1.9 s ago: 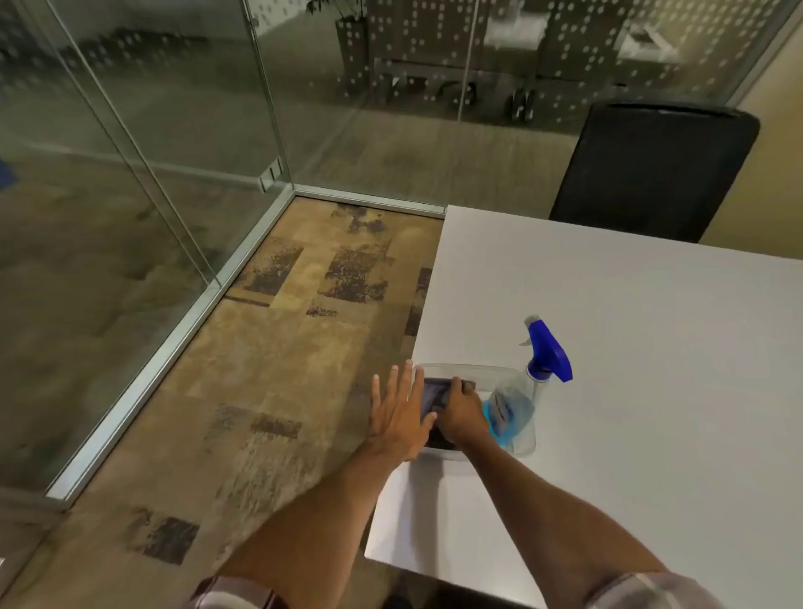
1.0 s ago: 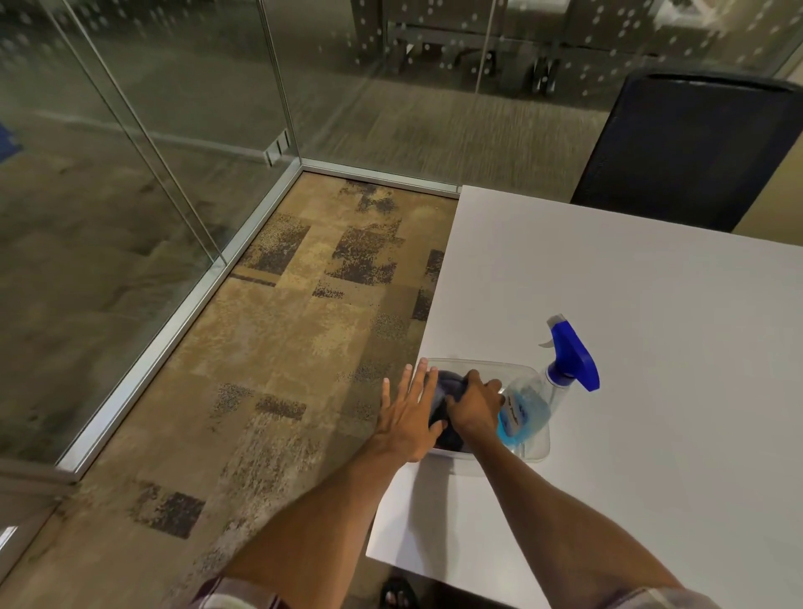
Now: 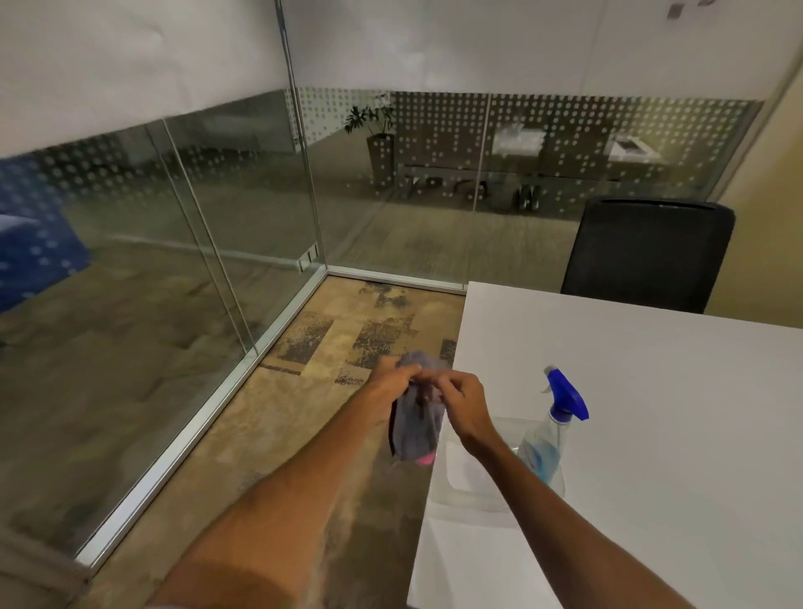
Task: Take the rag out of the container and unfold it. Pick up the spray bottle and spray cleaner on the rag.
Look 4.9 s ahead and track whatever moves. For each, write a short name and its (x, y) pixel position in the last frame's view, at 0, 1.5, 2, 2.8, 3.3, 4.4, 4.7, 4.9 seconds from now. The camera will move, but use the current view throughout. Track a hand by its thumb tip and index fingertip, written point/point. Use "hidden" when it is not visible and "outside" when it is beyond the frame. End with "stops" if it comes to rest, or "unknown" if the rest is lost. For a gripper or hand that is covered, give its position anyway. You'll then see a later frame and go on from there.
grey and pink rag: (417, 412) (372, 359) (350, 359) (386, 340) (368, 313) (320, 284) stops
clear spray bottle with blue trigger: (550, 436) (550, 436) (550, 436) (545, 439) (536, 404) (413, 381) (403, 408) (399, 419)
left hand: (417, 368)/(419, 370) (351, 320)/(352, 304) (365, 321)/(360, 305) (392, 301)/(389, 284) (371, 268)/(372, 255) (330, 226)/(334, 213) stops
right hand: (434, 376)/(418, 371) (399, 353)/(409, 341) (447, 395)/(458, 386) (536, 399)/(548, 388) (523, 355)/(535, 350) (358, 282)/(384, 307) (345, 318)/(366, 332) (337, 337)/(363, 358)

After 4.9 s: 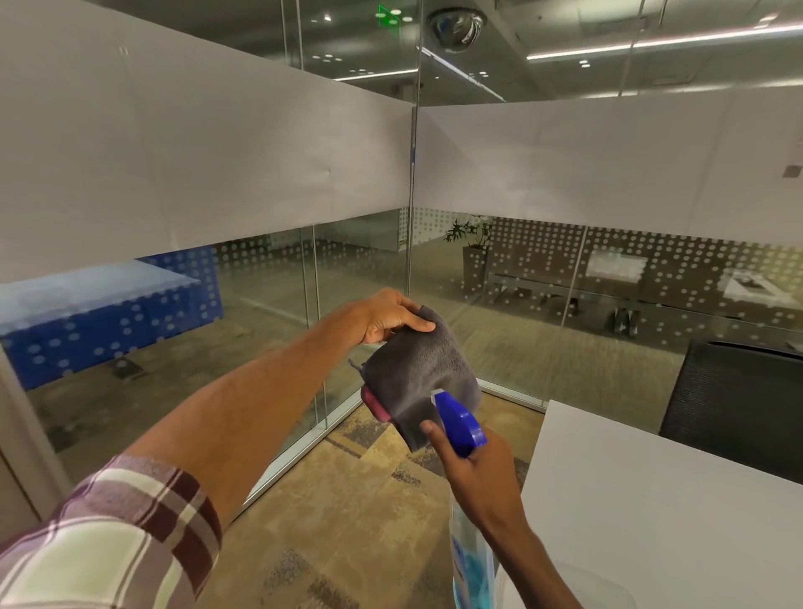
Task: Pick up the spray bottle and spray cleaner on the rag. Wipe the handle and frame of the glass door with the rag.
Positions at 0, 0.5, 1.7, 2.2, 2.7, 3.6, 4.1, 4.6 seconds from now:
grey and pink rag: (418, 378) (420, 378) (409, 418) (392, 469) (394, 484) (349, 492) (133, 553) outside
clear spray bottle with blue trigger: (470, 521) (481, 543) (559, 521) (626, 589) (631, 604) outside hidden hidden
left hand: (431, 335)/(434, 324) (427, 329)/(431, 320) (422, 384)/(425, 371) (404, 433)/(402, 421) (402, 451)/(397, 436) (357, 456)/(360, 446) (112, 504)/(130, 488) outside
right hand: (427, 429)/(445, 454) (449, 454)/(461, 468) (550, 458)/(555, 452) (608, 525)/(619, 514) (615, 545)/(626, 533) (407, 520)/(446, 481) (132, 553)/(144, 532) outside

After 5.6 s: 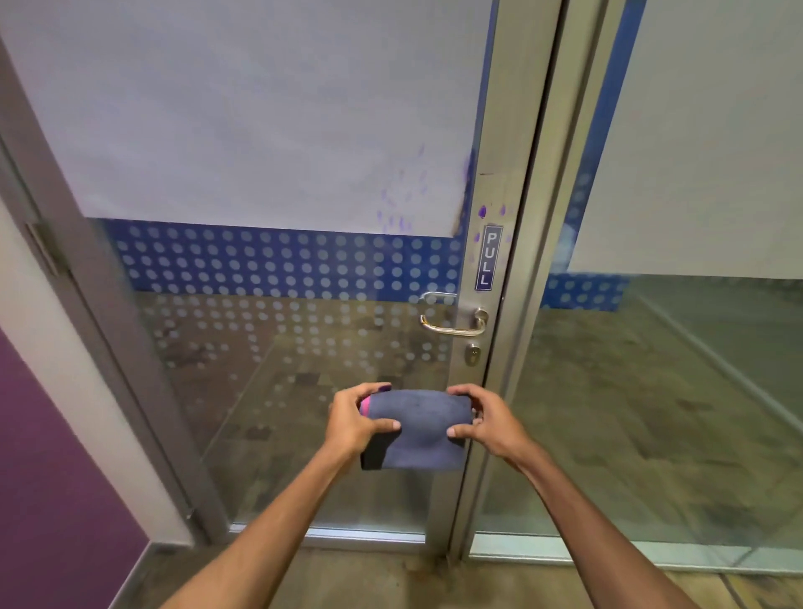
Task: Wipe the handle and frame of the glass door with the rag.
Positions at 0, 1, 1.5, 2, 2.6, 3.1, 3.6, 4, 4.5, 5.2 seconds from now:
grey and pink rag: (417, 428) (444, 317) (500, 299) (473, 324) (447, 335) (459, 335) (474, 330) (452, 333) (456, 330) (462, 336)
left hand: (401, 429)/(387, 388) (424, 304)/(422, 301) (415, 269)/(390, 237) (410, 257)/(388, 216) stops
right hand: (447, 438)/(445, 397) (487, 304)/(452, 295) (505, 285)/(504, 286) (466, 342)/(463, 305) (413, 348)/(425, 316) (432, 352)/(439, 315) (465, 344)/(475, 314) (414, 320)/(425, 322) (420, 333)/(435, 324) (416, 341)/(440, 322)

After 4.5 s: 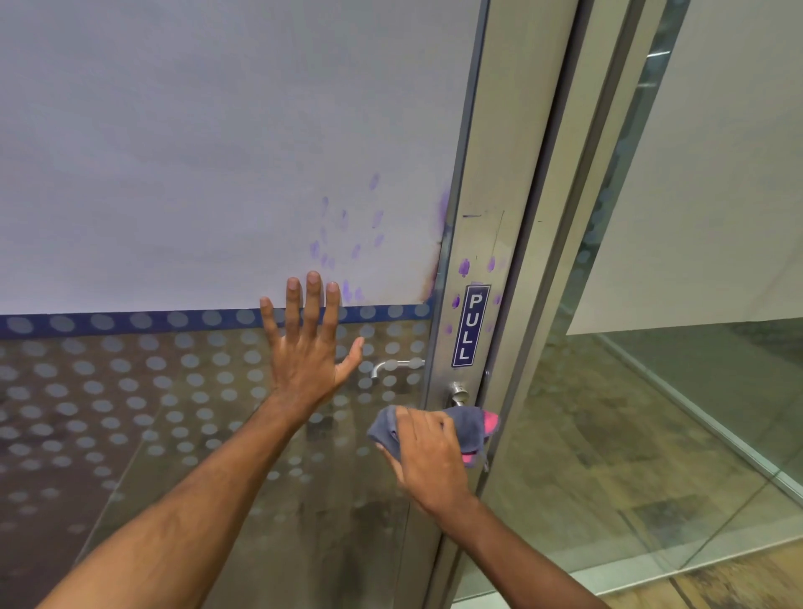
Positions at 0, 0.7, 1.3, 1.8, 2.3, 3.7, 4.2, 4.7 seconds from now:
grey and pink rag: (433, 431) (442, 438) (427, 436) (445, 433) (468, 427) (455, 439) (463, 415) (474, 382)
right hand: (382, 442)/(401, 422) (379, 456)/(408, 417) (369, 436)/(395, 418) (407, 446)/(417, 409) (435, 452)/(458, 403) (465, 421)/(466, 416) unknown

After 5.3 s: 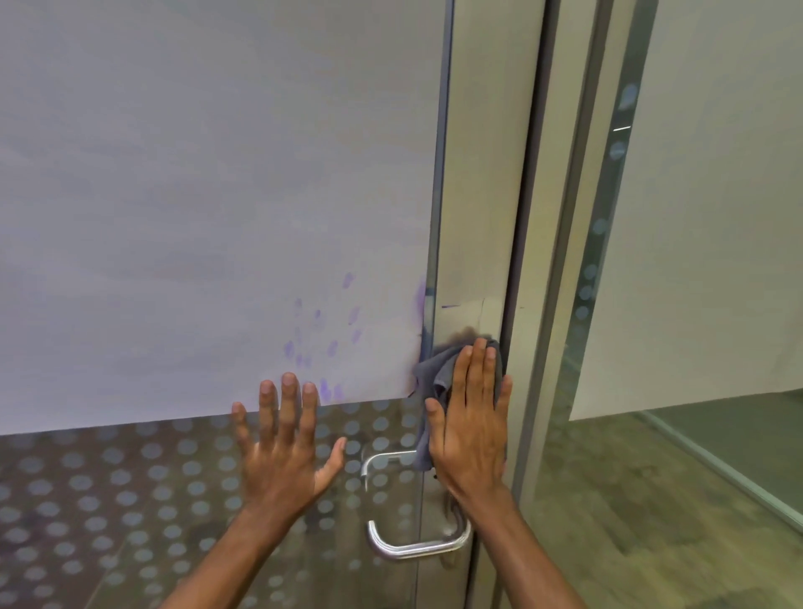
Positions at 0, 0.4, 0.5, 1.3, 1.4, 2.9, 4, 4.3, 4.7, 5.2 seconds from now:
grey and pink rag: (454, 396) (447, 402) (452, 418) (447, 394) (447, 386) (459, 375) (444, 374) (461, 372) (455, 436) (461, 482)
right hand: (436, 390)/(476, 345) (421, 392)/(465, 350) (430, 403)/(474, 365) (436, 368)/(479, 334) (427, 363)/(468, 326) (438, 356)/(484, 323) (424, 351)/(466, 315) (448, 348)/(493, 315) (431, 428)/(476, 391) (434, 471)/(481, 440)

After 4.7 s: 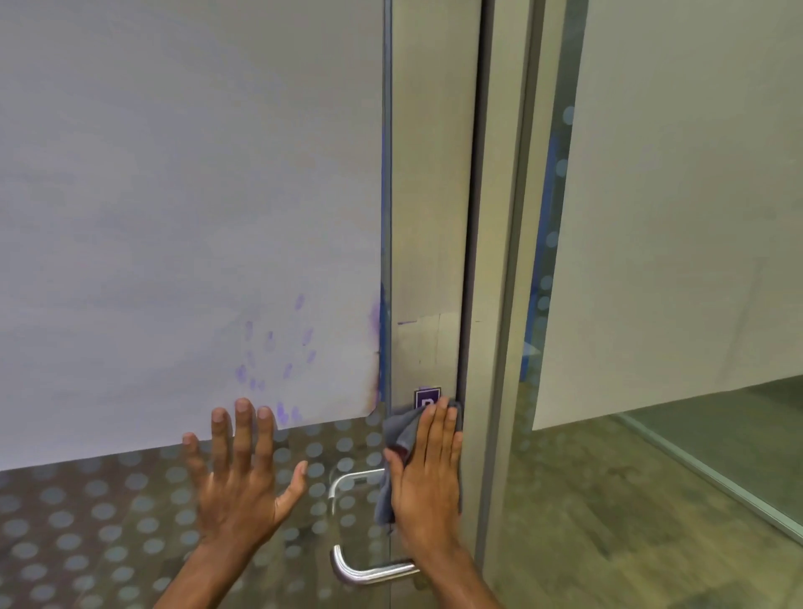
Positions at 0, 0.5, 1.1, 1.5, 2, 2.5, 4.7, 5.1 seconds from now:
grey and pink rag: (418, 452) (426, 499) (458, 524) (444, 530) (444, 559) (423, 562) hidden hidden
right hand: (395, 445)/(438, 405) (400, 490)/(446, 454) (460, 528)/(463, 469) (433, 546)/(423, 490) (449, 573)/(415, 535) (404, 560)/(404, 519) unknown

